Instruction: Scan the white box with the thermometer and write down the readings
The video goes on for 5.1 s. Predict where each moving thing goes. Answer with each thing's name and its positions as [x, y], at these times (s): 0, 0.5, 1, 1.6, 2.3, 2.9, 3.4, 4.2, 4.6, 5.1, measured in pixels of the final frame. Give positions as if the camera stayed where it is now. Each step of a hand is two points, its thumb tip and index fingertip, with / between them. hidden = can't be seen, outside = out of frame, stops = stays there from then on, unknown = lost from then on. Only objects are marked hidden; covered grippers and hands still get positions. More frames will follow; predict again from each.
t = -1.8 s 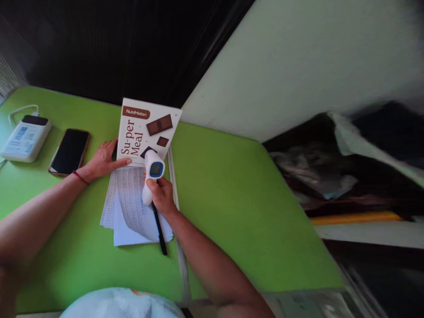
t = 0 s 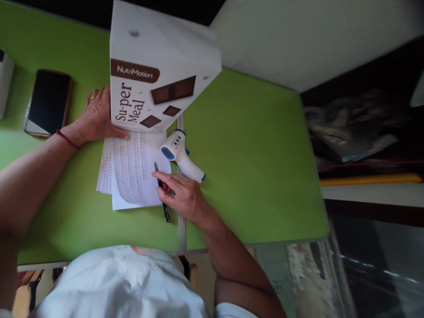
black pen: [162, 193] [194, 198] [187, 197] [185, 199] [187, 198] [188, 198] [192, 197] [191, 196] [190, 197] [194, 196]
left hand: [132, 141]/[125, 85] [135, 140]/[123, 84] [134, 140]/[130, 81] [136, 139]/[130, 84] [134, 140]/[132, 81] [133, 140]/[131, 81] [132, 140]/[131, 78] [132, 140]/[131, 78] [133, 140]/[130, 80] [133, 140]/[131, 82]
right hand: [161, 185]/[150, 177] [187, 195]/[164, 185] [154, 186]/[158, 189] [153, 186]/[158, 191] [154, 186]/[160, 191] [156, 185]/[161, 190] [158, 184]/[164, 190] [158, 184]/[163, 188] [156, 184]/[162, 189] [160, 183]/[162, 187]

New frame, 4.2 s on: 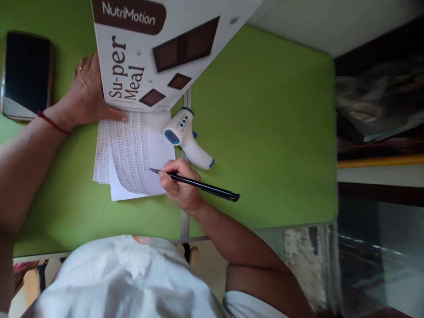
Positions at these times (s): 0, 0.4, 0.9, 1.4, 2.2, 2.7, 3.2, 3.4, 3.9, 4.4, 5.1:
white and blue infrared thermometer: [187, 139] [187, 139] [187, 139] [187, 139] [178, 136] [141, 108] [145, 106] stops
black pen: [195, 184] [193, 185] [198, 183] [171, 177] [163, 178] stops
white NutriMotion Super Meal box: [163, 47] [163, 47] [163, 47] [163, 47] [146, 39] [130, 21] [133, 17] stops
left hand: [128, 123]/[123, 41] [129, 123]/[123, 45] [129, 123]/[124, 48] [124, 112]/[121, 58] [124, 106]/[106, 57] [115, 89]/[107, 77] stops
right hand: [159, 172]/[164, 177] [157, 172]/[163, 178] [161, 171]/[164, 175] [167, 166]/[150, 158] [170, 149]/[179, 131] [139, 117]/[137, 115] [134, 120]/[135, 125] stops

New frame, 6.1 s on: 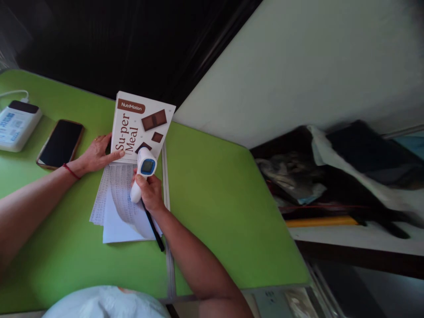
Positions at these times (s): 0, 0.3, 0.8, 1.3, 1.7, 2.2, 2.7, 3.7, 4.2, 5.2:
white and blue infrared thermometer: [144, 169] [144, 169] [144, 169] [144, 169] [144, 169] [144, 169] [146, 171] [159, 183] [160, 185] [169, 199]
black pen: [153, 224] [153, 224] [153, 224] [153, 224] [153, 224] [153, 224] [153, 224] [153, 224] [153, 224] [177, 230]
white NutriMotion Super Meal box: [141, 127] [141, 127] [141, 127] [141, 127] [141, 127] [141, 127] [141, 128] [147, 135] [149, 135] [151, 136]
left hand: [125, 154]/[119, 146] [125, 154]/[119, 146] [125, 154]/[119, 146] [125, 154]/[119, 145] [126, 154]/[120, 145] [125, 154]/[119, 146] [127, 157]/[121, 145] [126, 164]/[122, 140] unknown
right hand: [134, 174]/[135, 179] [134, 174]/[136, 180] [134, 175]/[136, 180] [134, 174]/[136, 179] [134, 174]/[136, 178] [134, 174]/[135, 177] [137, 174]/[134, 174] [161, 197]/[163, 191] [162, 200]/[165, 195] [161, 214]/[151, 208]

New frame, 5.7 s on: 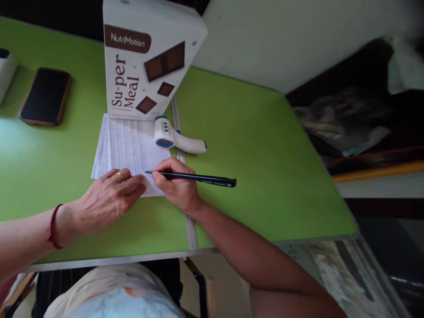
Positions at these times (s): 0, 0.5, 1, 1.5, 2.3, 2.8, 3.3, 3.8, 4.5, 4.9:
black pen: [191, 178] [188, 179] [189, 181] [192, 179] [192, 179] [193, 180] [196, 177] [198, 178] [196, 176] [178, 186]
left hand: [136, 192]/[139, 191] [136, 191]/[140, 188] [136, 192]/[139, 190] [137, 192]/[139, 192] [138, 191]/[141, 190] [137, 192]/[141, 190] [137, 191]/[141, 189] [136, 191]/[141, 190] [137, 192]/[139, 191] [138, 192]/[126, 200]
right hand: [152, 172]/[156, 177] [150, 171]/[153, 178] [149, 172]/[154, 178] [152, 171]/[156, 178] [152, 172]/[157, 179] [153, 171]/[158, 179] [157, 170]/[162, 178] [156, 170]/[161, 177] [156, 169]/[160, 176] [168, 165]/[155, 169]

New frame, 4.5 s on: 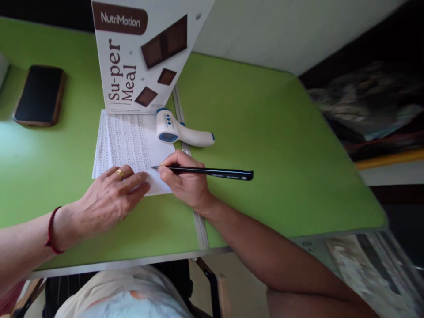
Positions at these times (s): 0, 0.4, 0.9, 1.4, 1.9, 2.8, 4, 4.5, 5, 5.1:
white and blue infrared thermometer: [182, 132] [182, 132] [182, 132] [172, 118] [156, 114] [155, 117] stops
black pen: [203, 171] [184, 184] [170, 192] stops
white NutriMotion Super Meal box: [146, 51] [146, 51] [146, 51] [138, 46] [136, 41] stops
left hand: [141, 190]/[142, 190] [141, 191]/[129, 199] unknown
right hand: [159, 166]/[164, 173] [172, 161]/[158, 166] [170, 170]/[153, 163] [167, 138]/[167, 118] [149, 113]/[148, 122] [147, 117]/[145, 127] stops

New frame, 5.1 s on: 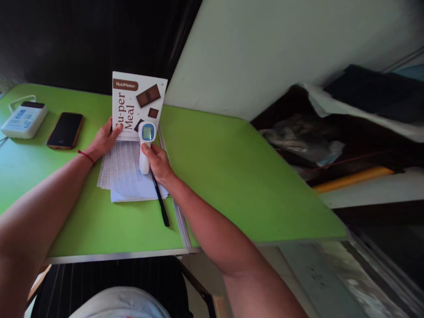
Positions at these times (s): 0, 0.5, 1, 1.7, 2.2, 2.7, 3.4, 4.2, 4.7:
white and blue infrared thermometer: [146, 143] [145, 143] [145, 143] [148, 141] [159, 152] [159, 157] [164, 158] stops
black pen: [160, 200] [160, 200] [160, 200] [160, 200] [160, 200] [160, 200] [159, 194] [174, 170] [173, 169]
white NutriMotion Super Meal box: [137, 106] [137, 106] [137, 106] [137, 106] [139, 108] [143, 115] stops
left hand: [123, 125]/[124, 124] [124, 125]/[124, 123] [124, 125]/[124, 123] [124, 125]/[123, 123] [125, 129]/[123, 122] [124, 153]/[119, 135] [125, 202]/[112, 157] [123, 204]/[110, 156] [122, 203]/[120, 168]
right hand: [141, 143]/[141, 152] [140, 145]/[140, 152] [139, 146]/[140, 152] [142, 143]/[142, 150] [159, 164]/[160, 149] [161, 170]/[160, 159] [154, 181]/[151, 179] [159, 160]/[147, 167] [149, 166]/[146, 170]

